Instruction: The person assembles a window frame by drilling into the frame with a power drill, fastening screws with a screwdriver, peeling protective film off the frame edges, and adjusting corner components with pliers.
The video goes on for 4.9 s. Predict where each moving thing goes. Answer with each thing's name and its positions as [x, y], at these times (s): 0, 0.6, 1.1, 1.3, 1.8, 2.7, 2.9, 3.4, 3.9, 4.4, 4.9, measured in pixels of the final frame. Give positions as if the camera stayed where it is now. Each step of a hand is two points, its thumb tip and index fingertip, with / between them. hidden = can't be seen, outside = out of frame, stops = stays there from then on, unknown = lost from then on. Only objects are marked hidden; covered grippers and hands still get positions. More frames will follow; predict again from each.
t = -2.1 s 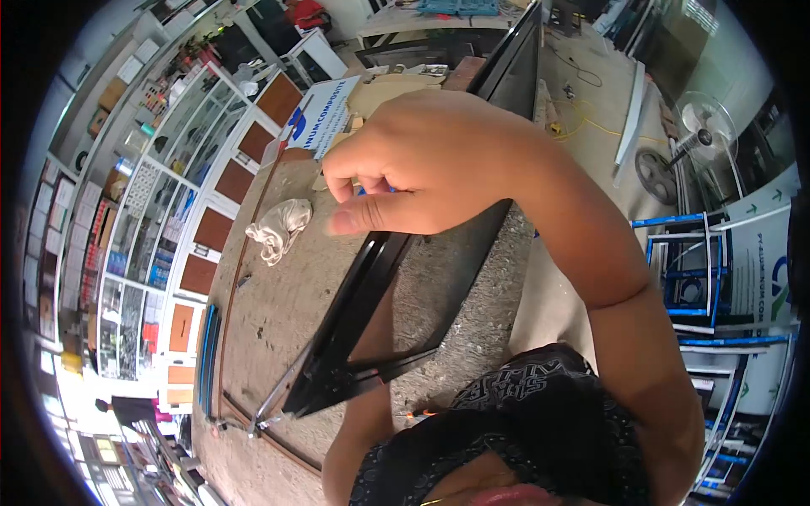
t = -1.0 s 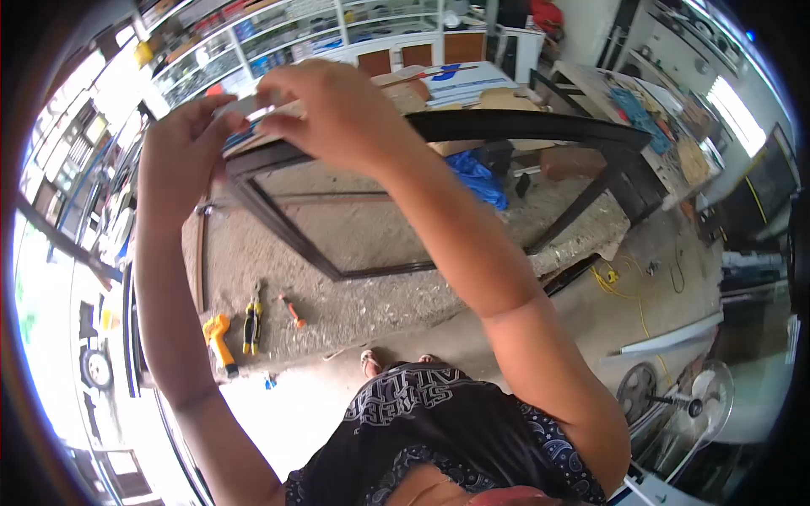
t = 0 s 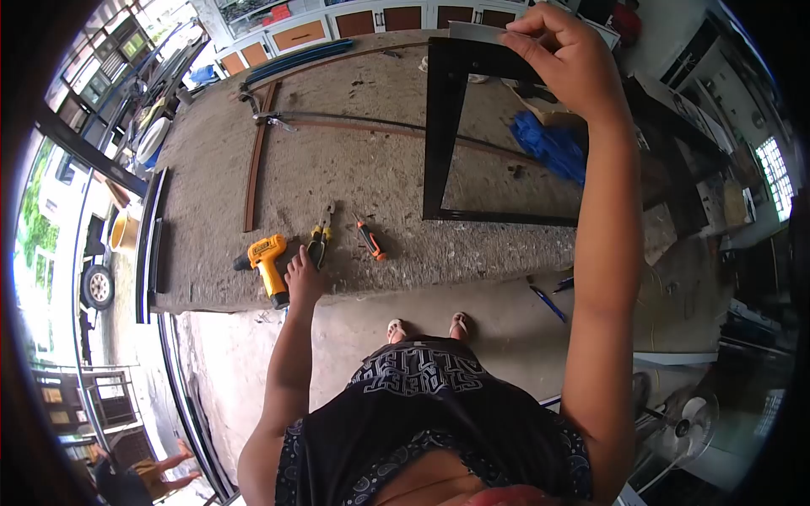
black window frame with glass: [551, 145] [586, 150] [594, 162] [595, 162] [595, 158] [600, 158] [604, 165] [567, 151] [462, 130] [427, 120] [520, 99]
small flat silver metal piece: [477, 33] [494, 31] [511, 43] [507, 41] [503, 37] [515, 24] [521, 19] [632, 147] [665, 218] [548, 231] [549, 229]
yellow and black pliers: [320, 235] [316, 209] [482, 81] [478, 79] [460, 56] [307, 121] [319, 217] [328, 233] stops
left hand: [327, 273]/[302, 249] [335, 249]/[327, 237] [541, 163]/[486, 57] [544, 171]/[481, 77] [594, 138]/[504, 55] [379, 187]/[302, 110] [355, 247]/[328, 233] [462, 117]/[445, 105] [269, 75]/[276, 80] [245, 92]/[254, 97] [487, 17]/outside
right hand: [508, 35]/[518, 34] [529, 40]/[538, 36] [538, 46]/[548, 45] [537, 45]/[546, 43] [537, 43]/[543, 40] [551, 32]/[559, 33] [555, 27]/[563, 28] [588, 21]/[595, 32] [657, 233]/[660, 232] [554, 233]/[560, 230] [522, 172]/[523, 165]

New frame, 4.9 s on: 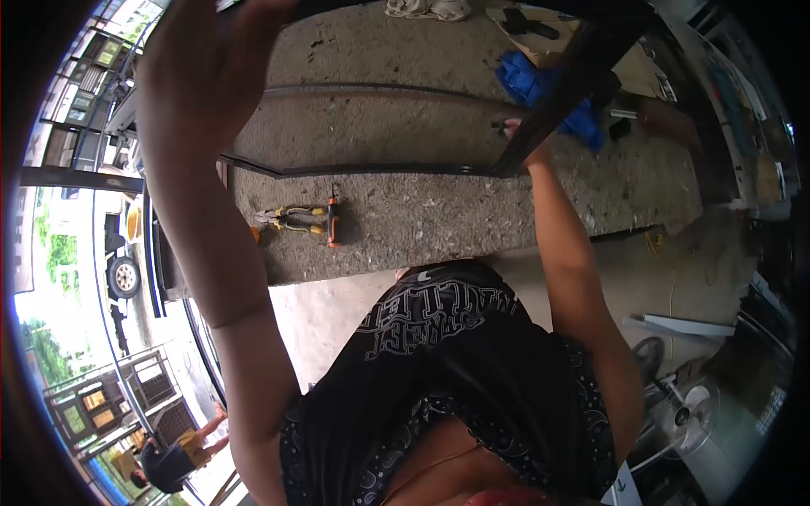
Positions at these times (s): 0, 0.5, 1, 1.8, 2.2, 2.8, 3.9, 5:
black window frame with glass: [386, 91] [483, 67] [471, 53] [320, 132] [306, 132] [277, 172] [349, 127] outside
small black corner piece: [499, 126] [508, 125] outside hidden hidden hidden hidden [610, 42]
left hand: outside outside outside outside outside outside outside [625, 59]/[640, 33]
right hand: [508, 129]/[510, 120] [511, 128]/[513, 122] outside [448, 31]/[426, 15] [418, 115]/[401, 94] [396, 167]/[388, 140] [577, 49]/[566, 28] [611, 102]/[611, 52]

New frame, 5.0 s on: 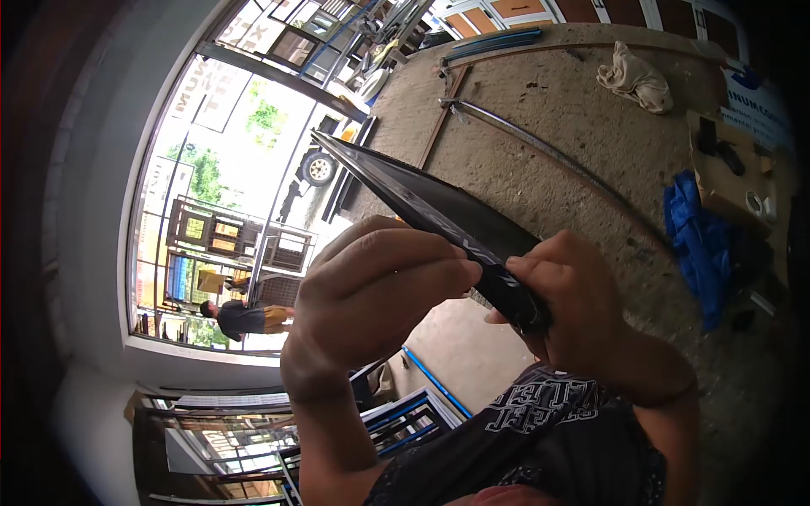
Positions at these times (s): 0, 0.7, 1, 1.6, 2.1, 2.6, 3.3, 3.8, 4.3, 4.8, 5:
black window frame with glass: [449, 221] [479, 235] [491, 226] [501, 216] [500, 211] [515, 216] [520, 196] [519, 192] [489, 225] [483, 226] [478, 238]
small black corner piece: [487, 262] [496, 277] [495, 267] [508, 256] [508, 248] [511, 252] [518, 233] [527, 228] [498, 263] [506, 262] hidden
left hand: [456, 283]/[468, 270] [461, 287]/[483, 267] [468, 279]/[480, 259] [482, 280]/[499, 253] [476, 264]/[507, 246] [491, 264]/[494, 235] [481, 233]/[512, 223] [494, 235]/[530, 219] [483, 297]/[471, 256] [496, 280]/[485, 248] [495, 265]/[465, 222]
right hand: [508, 303]/[511, 267] [507, 306]/[521, 282] [511, 299]/[531, 283] [518, 291]/[540, 279] [520, 283]/[543, 275] [526, 285]/[547, 274] [535, 266]/[551, 262] [534, 261]/[556, 255] [506, 303]/[507, 262] [507, 298]/[523, 261] [501, 296]/[527, 253]

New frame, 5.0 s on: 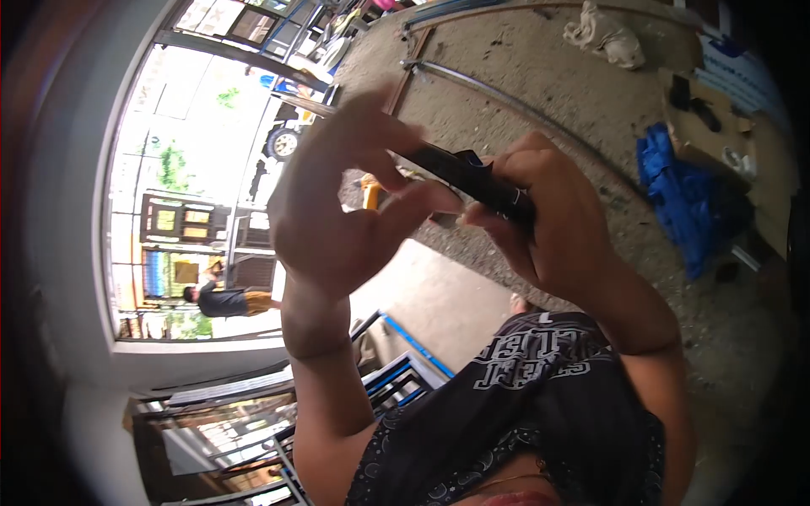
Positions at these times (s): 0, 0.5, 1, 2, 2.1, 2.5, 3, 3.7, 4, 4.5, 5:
black window frame with glass: [430, 162] [421, 152] [441, 135] [430, 132] [416, 152] [429, 187] [450, 190] [444, 181] [447, 178] [435, 195] [424, 166]
yellow and black pliers: hidden [415, 188] [402, 187] [339, 243] [319, 236] [322, 227] [374, 230] [369, 182] [370, 178] [330, 207] [423, 251]
left hand: [449, 184]/[411, 138] [456, 213]/[429, 204] [427, 194]/[412, 191] [350, 258]/[346, 239] [338, 272]/[336, 242] [336, 330]/[288, 238] [357, 343]/[319, 220] [357, 307]/[316, 177] [349, 318]/[314, 185] [347, 324]/[276, 211] [440, 270]/[433, 266]
right hand: [462, 225]/[486, 174] [520, 124]/[549, 93] [596, 103]/[622, 73] [610, 101]/[637, 81] [556, 116]/[584, 87] [493, 145]/[540, 123] [495, 141]/[546, 120] [498, 137]/[546, 117] [501, 133]/[547, 113] [494, 148]/[542, 127] [515, 120]/[556, 82]

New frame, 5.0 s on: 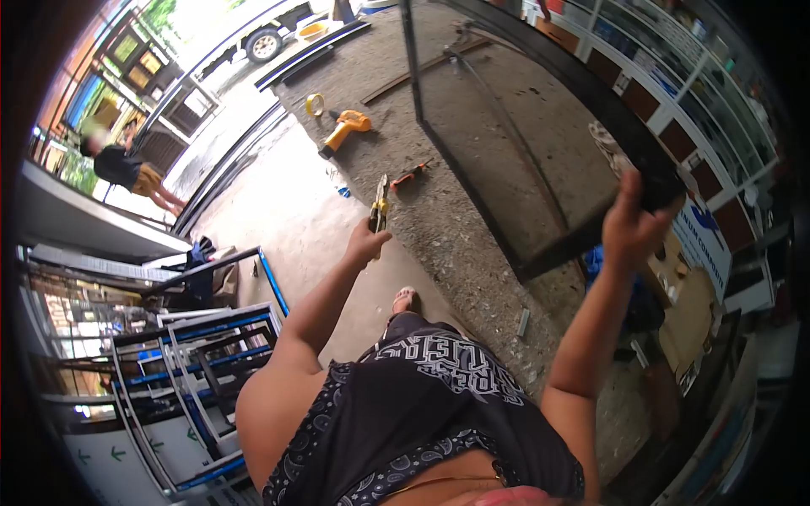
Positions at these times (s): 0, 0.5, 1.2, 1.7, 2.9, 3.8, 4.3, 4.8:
black window frame with glass: [525, 139] [482, 133] [480, 110] [467, 104] [573, 135] [521, 116] [471, 87] [481, 98]
small flat silver metal piece: [523, 323] [523, 323] [523, 323] [523, 323] [530, 316] [682, 139] [679, 158] [677, 159]
yellow and black pliers: [380, 209] [383, 150] stops
left hand: [389, 234]/[380, 227] [389, 173]/[382, 157] [406, 185]/[402, 171] [410, 193]/[407, 165] [622, 124]/[631, 73] [608, 130]/[616, 71] [588, 125]/[600, 64] [583, 126]/[603, 66]
right hand: [630, 167]/[656, 167] [625, 210]/[643, 207] [616, 227]/[647, 233] [606, 226]/[621, 224] [532, 318]/[538, 312] [699, 177]/[700, 159] [693, 179]/[693, 169] [687, 188]/[690, 170]

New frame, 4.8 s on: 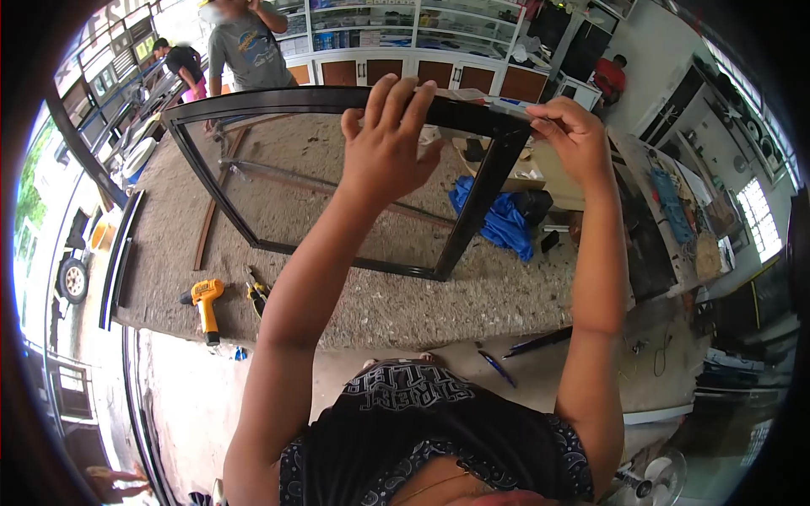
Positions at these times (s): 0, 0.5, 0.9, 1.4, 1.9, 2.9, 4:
black window frame with glass: [344, 183] [392, 184] [395, 190] [427, 181] [437, 174] [436, 158] [464, 176]
yellow and black pliers: [257, 292] [257, 292] [257, 292] [259, 295] [265, 296] [284, 300] [429, 104]
left hand: [433, 142]/[429, 87] [432, 139]/[436, 85] [434, 137]/[437, 85] [292, 283]/[265, 279] [280, 293]/[283, 305] [279, 294]/[295, 291] [491, 131]/[472, 61]
right hand: [534, 123]/[529, 110] [542, 119]/[533, 111] [538, 123]/[529, 111] [541, 123]/[536, 115] [547, 121]/[547, 116] [536, 113]/[547, 115] [538, 116]/[553, 116]

